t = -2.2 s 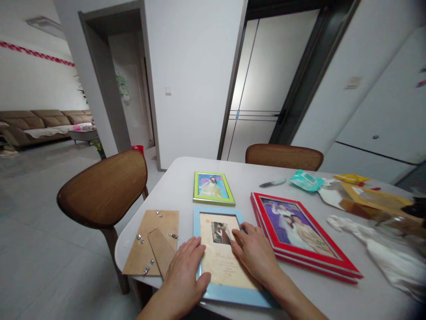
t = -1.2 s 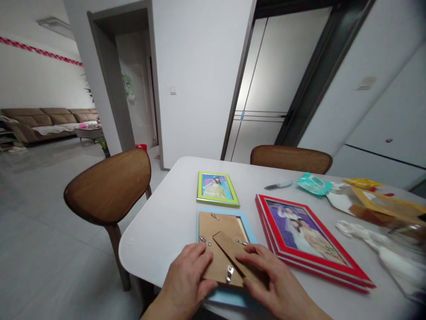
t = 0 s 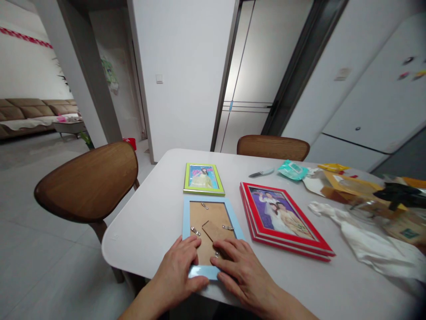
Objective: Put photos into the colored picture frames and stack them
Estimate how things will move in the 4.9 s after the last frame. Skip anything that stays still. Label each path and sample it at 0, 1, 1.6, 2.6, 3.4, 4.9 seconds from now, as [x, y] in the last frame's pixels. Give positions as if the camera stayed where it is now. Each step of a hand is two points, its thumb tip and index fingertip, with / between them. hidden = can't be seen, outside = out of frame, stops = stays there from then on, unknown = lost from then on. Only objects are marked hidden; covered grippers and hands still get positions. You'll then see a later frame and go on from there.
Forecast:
light blue picture frame: [212, 235] [214, 234] [215, 235] [213, 235] [211, 233] [209, 225]
left hand: [202, 285]/[201, 268] [202, 282]/[199, 267] [201, 283]/[199, 268] [200, 286]/[197, 269] [202, 285]/[197, 269] [198, 265]/[194, 256]
right hand: [222, 276]/[209, 264] [229, 225]/[228, 232] [231, 227]/[228, 229] [217, 227]/[213, 229] [194, 228]/[191, 231] [231, 203]/[225, 201]

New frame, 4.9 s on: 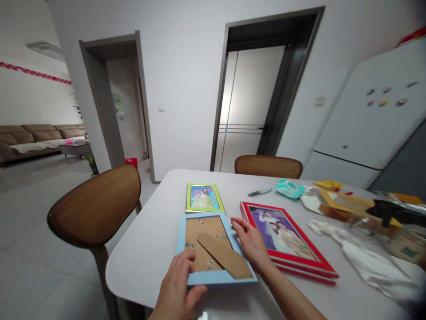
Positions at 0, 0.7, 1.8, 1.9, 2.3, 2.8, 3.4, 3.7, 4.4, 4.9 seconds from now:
light blue picture frame: [212, 246] [279, 220] [283, 231] stops
lime green picture frame: [203, 197] [203, 197] [205, 199] [205, 206] [204, 224] [204, 215] [192, 242] [197, 245] [200, 248] [201, 250]
brown backing board with stand: hidden hidden hidden hidden hidden hidden [191, 239] [196, 243] [199, 245] [199, 246]
photo of a girl in a yellow dress: [203, 197] [203, 197] [205, 198] [205, 205] [204, 223] [200, 214] hidden hidden hidden hidden
left hand: [202, 287]/[198, 277] [265, 231]/[250, 212] [206, 222]/[203, 213] [204, 229]/[201, 221] [203, 255]/[200, 239] [212, 247]/[196, 214] [171, 258]/[163, 235] [178, 273]/[169, 248] [183, 276]/[176, 250] [183, 265]/[177, 242]
right hand: [230, 222]/[226, 221] [300, 221]/[293, 217] [225, 230]/[224, 218] [227, 229]/[229, 217] [226, 231]/[227, 221] [213, 221]/[214, 207] [209, 248]/[205, 238] [216, 248]/[210, 242] [219, 243]/[213, 239] [214, 235]/[210, 236]

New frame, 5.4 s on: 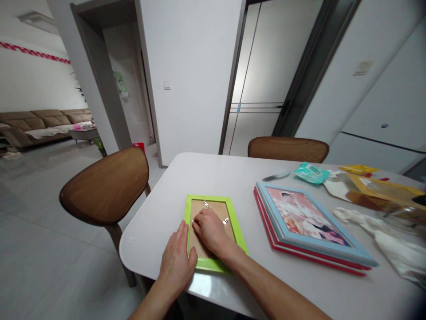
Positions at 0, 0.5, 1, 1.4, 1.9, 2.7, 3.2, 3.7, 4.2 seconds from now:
lime green picture frame: [213, 231] [213, 232] [215, 231] [213, 231] [216, 232] [217, 231] [225, 231] [225, 233] [224, 235]
brown backing board with stand: [212, 229] [211, 230] [213, 229] [213, 229] [215, 232] [156, 232] stops
photo of a girl in a yellow dress: hidden hidden hidden hidden hidden [216, 228] [222, 226] [208, 217] [186, 230]
left hand: [190, 248]/[187, 226] [191, 248]/[187, 226] [204, 261]/[190, 228] [204, 263]/[191, 228] [207, 262]/[191, 228] [149, 229]/[150, 230] [190, 227]/[182, 209] [213, 218]/[205, 191] [165, 230]/[163, 212]
right hand: [194, 222]/[194, 226] [214, 256]/[208, 257] [208, 206]/[207, 208] [206, 205]/[203, 205] [218, 235]/[212, 223] [240, 230]/[239, 216] [247, 224]/[245, 206] [243, 225]/[245, 209] [246, 229]/[244, 218]

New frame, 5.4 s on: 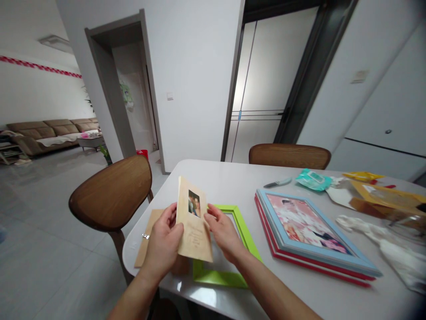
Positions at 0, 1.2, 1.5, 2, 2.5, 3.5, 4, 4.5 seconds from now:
brown backing board with stand: [152, 236] [152, 236] [161, 237] [173, 232] [223, 236] [220, 233] [219, 232] [215, 231]
photo of a girl in a yellow dress: [193, 220] [222, 238] [221, 233] [221, 233] hidden hidden hidden hidden
left hand: [185, 225]/[186, 202] [221, 278]/[216, 247] [161, 269]/[157, 240] [167, 269]/[169, 246] [217, 276]/[216, 253] [216, 283]/[211, 269] stops
right hand: [204, 215]/[200, 205] [232, 229]/[237, 222] [195, 242]/[194, 230] [196, 260]/[187, 245] [242, 263]/[232, 249] [236, 244]/[228, 237] [238, 232]/[234, 236] [204, 235]/[203, 239]

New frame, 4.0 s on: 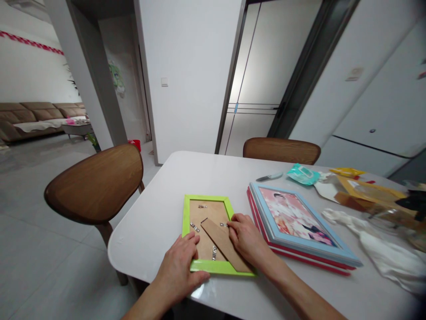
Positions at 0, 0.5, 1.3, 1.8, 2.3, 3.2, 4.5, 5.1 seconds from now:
lime green picture frame: [213, 232] [211, 232] [212, 233] [209, 223] [270, 198] [305, 210] [217, 173] [217, 173]
brown backing board with stand: [212, 230] [207, 230] [209, 229] [220, 225] hidden hidden hidden hidden
photo of a girl in a yellow dress: hidden hidden hidden hidden [280, 196] [308, 208] [218, 173] [218, 173]
left hand: [204, 277]/[200, 263] [203, 277]/[201, 263] [201, 277]/[200, 262] [199, 259]/[194, 249] [294, 235]/[239, 192] [285, 241]/[275, 212] [233, 187]/[211, 156] [199, 162]/[210, 195]
right hand: [229, 226]/[225, 230] [195, 229]/[193, 232] [204, 201]/[206, 204] [237, 197]/[228, 199] [291, 209]/[276, 201] unknown

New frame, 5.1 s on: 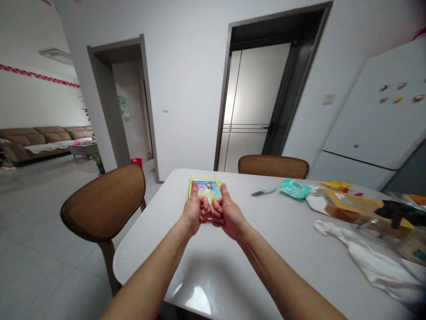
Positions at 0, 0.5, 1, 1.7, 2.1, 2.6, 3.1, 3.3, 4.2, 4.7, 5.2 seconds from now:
lime green picture frame: [206, 191] [207, 193] [224, 198] [217, 267] [215, 262] stops
photo of a girl in a yellow dress: [207, 191] [207, 191] [221, 197] hidden hidden hidden hidden hidden hidden hidden hidden
left hand: [194, 181]/[204, 207] [197, 208]/[194, 201] [220, 217]/[211, 201] [198, 255]/[202, 238] [188, 260]/[186, 233] [188, 261]/[185, 235] stops
right hand: [222, 184]/[222, 211] [225, 203]/[229, 210] [248, 198]/[254, 199] [205, 318]/[201, 315] [189, 314]/[185, 309] [231, 250]/[226, 249] [207, 230]/[205, 234] [204, 229]/[204, 233] [197, 252]/[195, 253] [214, 290]/[210, 288] [219, 274]/[209, 259]

